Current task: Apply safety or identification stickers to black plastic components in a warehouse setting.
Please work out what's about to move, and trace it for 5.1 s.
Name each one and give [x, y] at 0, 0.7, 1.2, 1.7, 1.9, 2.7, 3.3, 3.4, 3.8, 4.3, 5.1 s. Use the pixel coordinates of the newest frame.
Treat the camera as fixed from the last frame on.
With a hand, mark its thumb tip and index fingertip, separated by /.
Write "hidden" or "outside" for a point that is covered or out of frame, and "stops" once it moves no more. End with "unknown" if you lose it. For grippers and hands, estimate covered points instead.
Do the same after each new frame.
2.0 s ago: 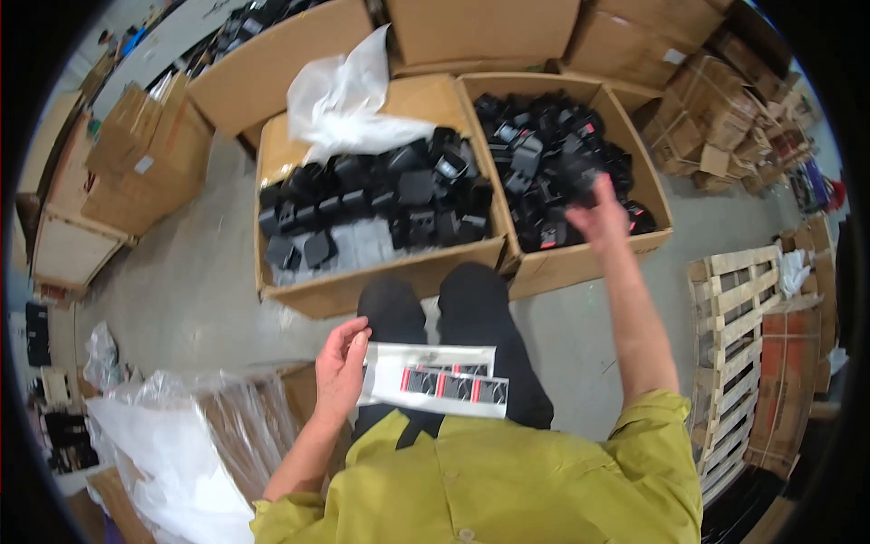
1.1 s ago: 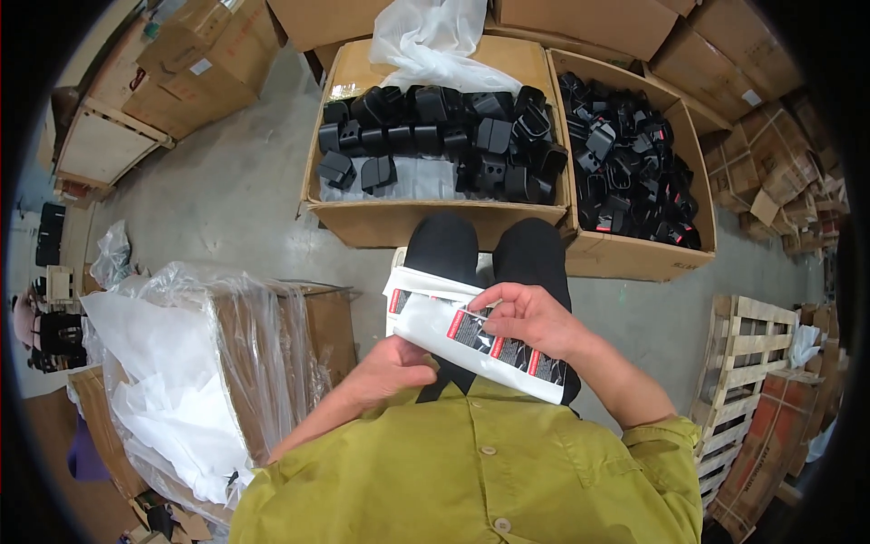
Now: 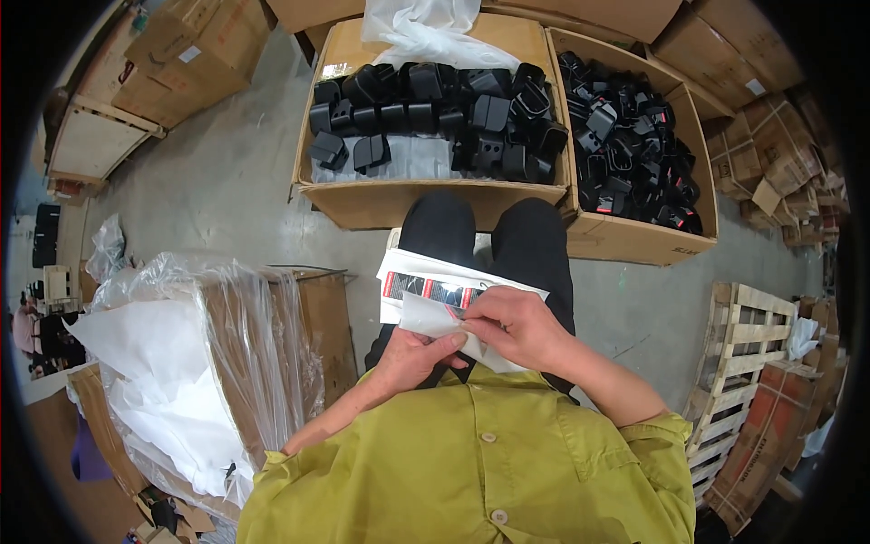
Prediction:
black plastic end cap: [371, 152] [371, 152] [371, 152] [372, 154] [373, 145] [482, 212] [468, 246] [468, 246] [464, 256] stops
white sticker backing strip: [455, 330] [469, 333] [476, 317] stops
red and black sticker: [459, 314] [469, 274] [453, 241] [507, 211] [530, 203] [492, 161] [479, 260] [477, 261] [483, 253] stops
left hand: [460, 336]/[463, 317] [450, 317]/[457, 285] [447, 262]/[442, 232] [368, 165]/[368, 139] [365, 145]/[367, 142] [471, 230]/[470, 190] [458, 240]/[470, 224] [459, 243]/[470, 227] [453, 249]/[463, 239] [456, 254]/[464, 242] [460, 261]/[462, 243]
right hand: [475, 326]/[477, 320] [476, 282]/[486, 282] [475, 244]/[476, 246] [518, 229]/[522, 231] [534, 228]/[537, 225] [543, 196]/[479, 186] [499, 267]/[504, 267] [496, 269]/[501, 270] [500, 259]/[507, 263] stops

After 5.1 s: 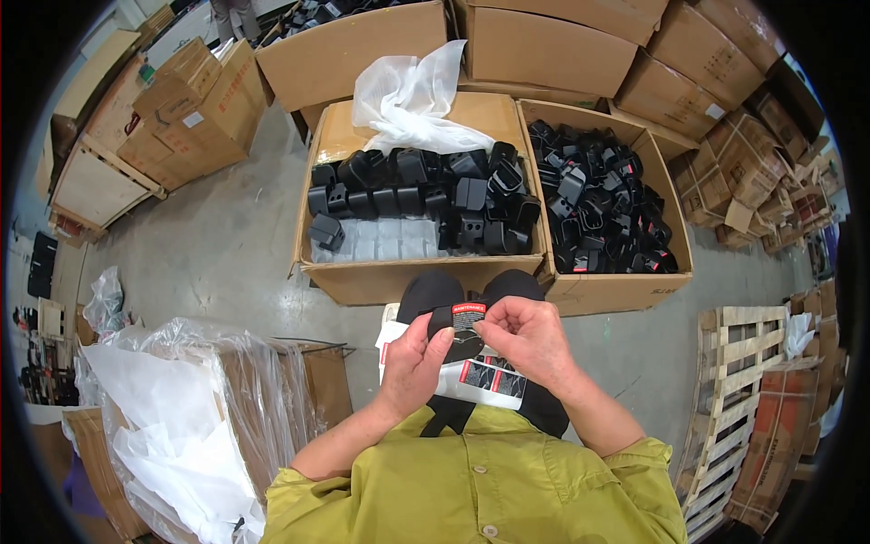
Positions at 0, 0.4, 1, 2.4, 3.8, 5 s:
black plastic end cap: [455, 332] [463, 333] [528, 285] hidden hidden hidden
white sticker backing strip: [473, 381] [473, 381] [473, 381] [452, 390] [466, 400] [473, 383]
red and black sticker: [468, 325] [464, 325] [528, 281] hidden hidden hidden
red and black sticker: [477, 374] [477, 374] [477, 374] [484, 395] [500, 355] [506, 293]
red and black sticker: [508, 384] [508, 384] [508, 384] [514, 410] hidden hidden
left hand: [450, 332]/[452, 317] [445, 337]/[450, 325] [454, 301]/[448, 272] [428, 421]/[430, 415] [464, 388]/[470, 361] [332, 223]/[332, 224]
right hand: [481, 326]/[488, 330] [472, 334]/[496, 299] [525, 299]/[526, 274] [474, 387]/[468, 383] [488, 343]/[493, 343] [515, 306]/[517, 302]

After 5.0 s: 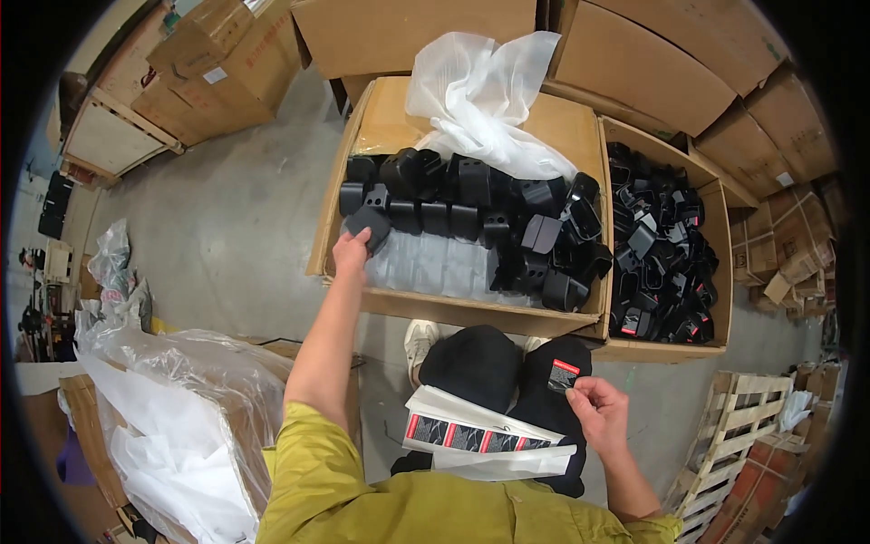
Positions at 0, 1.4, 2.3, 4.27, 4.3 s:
black plastic end cap: [366, 227] [522, 415] [524, 420] hidden hidden
white sticker backing strip: [503, 462] [503, 462] [503, 462] [510, 431] [504, 425]
red and black sticker: [563, 377] [552, 435] [554, 437] hidden hidden
left hand: [369, 228]/[368, 228] [513, 434]/[515, 412] [516, 445]/[508, 427] [489, 452]/[497, 432] [479, 446]/[487, 428]
right hand: [569, 394]/[573, 390] [557, 438]/[554, 435] [553, 435]/[557, 433] [518, 451]/[489, 465] [519, 448]/[494, 456]

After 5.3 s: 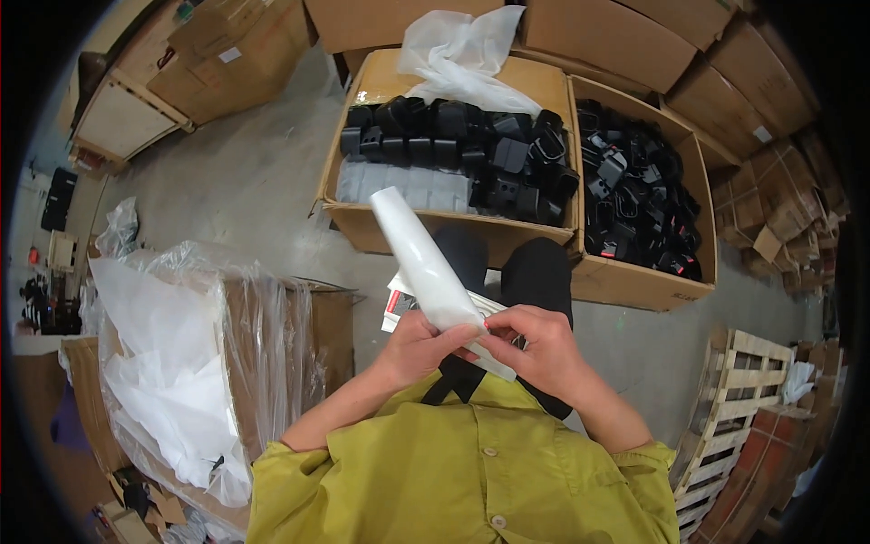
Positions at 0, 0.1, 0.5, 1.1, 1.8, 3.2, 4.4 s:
black plastic end cap: hidden hidden hidden hidden hidden [410, 158] [494, 239]
white sticker backing strip: [442, 288] [432, 289] [420, 282] hidden hidden hidden hidden
red and black sticker: [500, 333] [499, 335] [504, 345] [501, 303] [473, 259] [556, 216] [567, 210]
left hand: [469, 322]/[481, 319] [468, 324]/[479, 321] [454, 336]/[463, 330] [292, 383]/[291, 375] [479, 303]/[477, 259] [400, 168]/[411, 178] [482, 232]/[499, 232]
right hand: [489, 337]/[488, 327] [490, 336]/[489, 326] [494, 323]/[488, 326] [520, 291]/[515, 297] [485, 272]/[485, 261] [555, 246]/[558, 231] [575, 239]/[581, 225]

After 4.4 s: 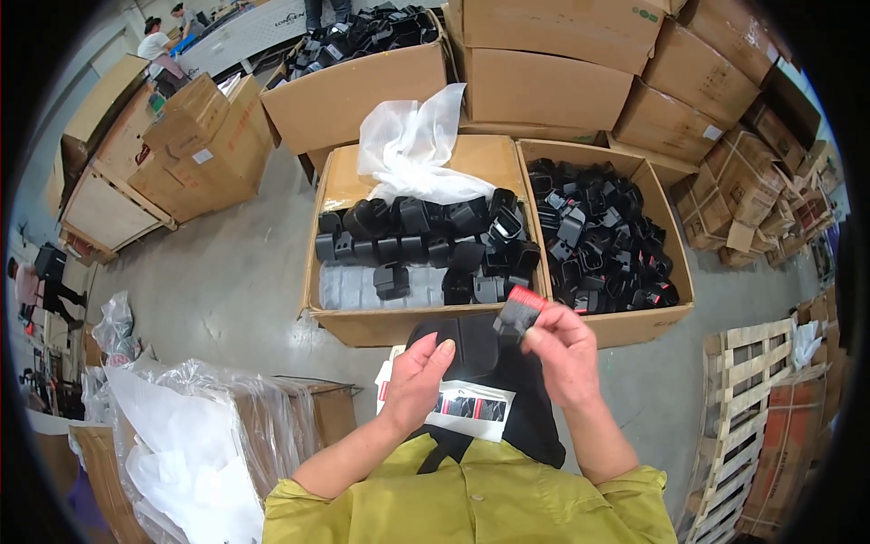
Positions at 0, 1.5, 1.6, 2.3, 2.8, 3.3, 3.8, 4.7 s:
black plastic end cap: [461, 345] [469, 364] [469, 364] [468, 364] [474, 372] hidden hidden hidden
red and black sticker: [518, 313] [480, 356] [480, 356] [479, 354] [484, 366] hidden hidden hidden
red and black sticker: [388, 396] [388, 396] [388, 396] [388, 396] [388, 396] [390, 396] [393, 396] [419, 408]
left hand: [448, 343]/[464, 338] [454, 360]/[470, 350] [454, 360]/[470, 351] [455, 369]/[459, 356] [465, 365]/[477, 358] [416, 382]/[416, 368] [400, 426]/[405, 421] [407, 419]/[400, 411]

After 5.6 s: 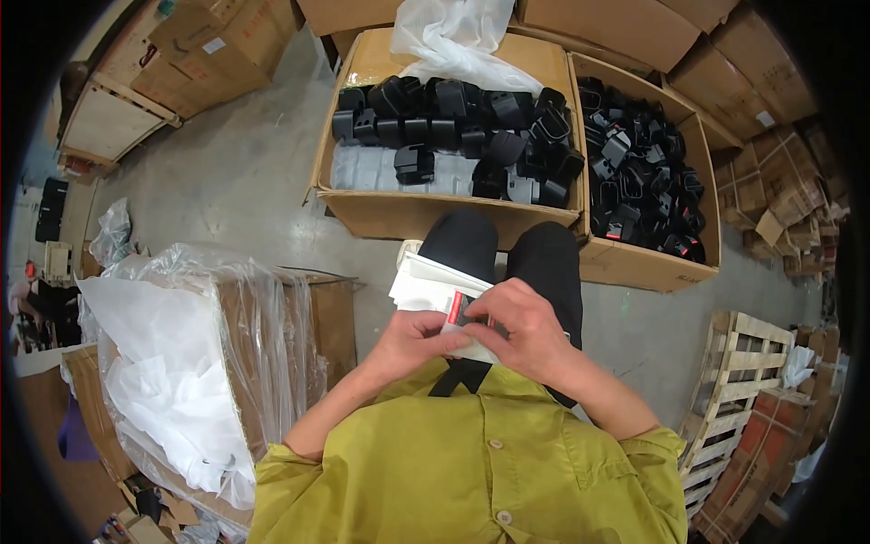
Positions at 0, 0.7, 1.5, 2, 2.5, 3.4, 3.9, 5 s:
black plastic end cap: [415, 165] [415, 165] [415, 165] [415, 165] [414, 172] [524, 265] [514, 275] [506, 285]
white sticker backing strip: [469, 333] [488, 347] [496, 341] stops
red and black sticker: [464, 311] [506, 287] [497, 266] [527, 236] [554, 215] [580, 174] [536, 299] [525, 279]
left hand: [463, 339]/[461, 338] [431, 337]/[425, 311] [457, 283]/[441, 245] [516, 329]/[504, 311] [400, 182]/[394, 155] [489, 251]/[500, 242] [495, 273]/[509, 262] [495, 279]/[503, 268]
right hand: [478, 326]/[482, 314] [520, 283]/[520, 288] [513, 275]/[516, 277] [539, 258]/[541, 262] [564, 250]/[567, 255] [538, 262]/[565, 200] [542, 307]/[542, 306] [533, 284]/[536, 296]

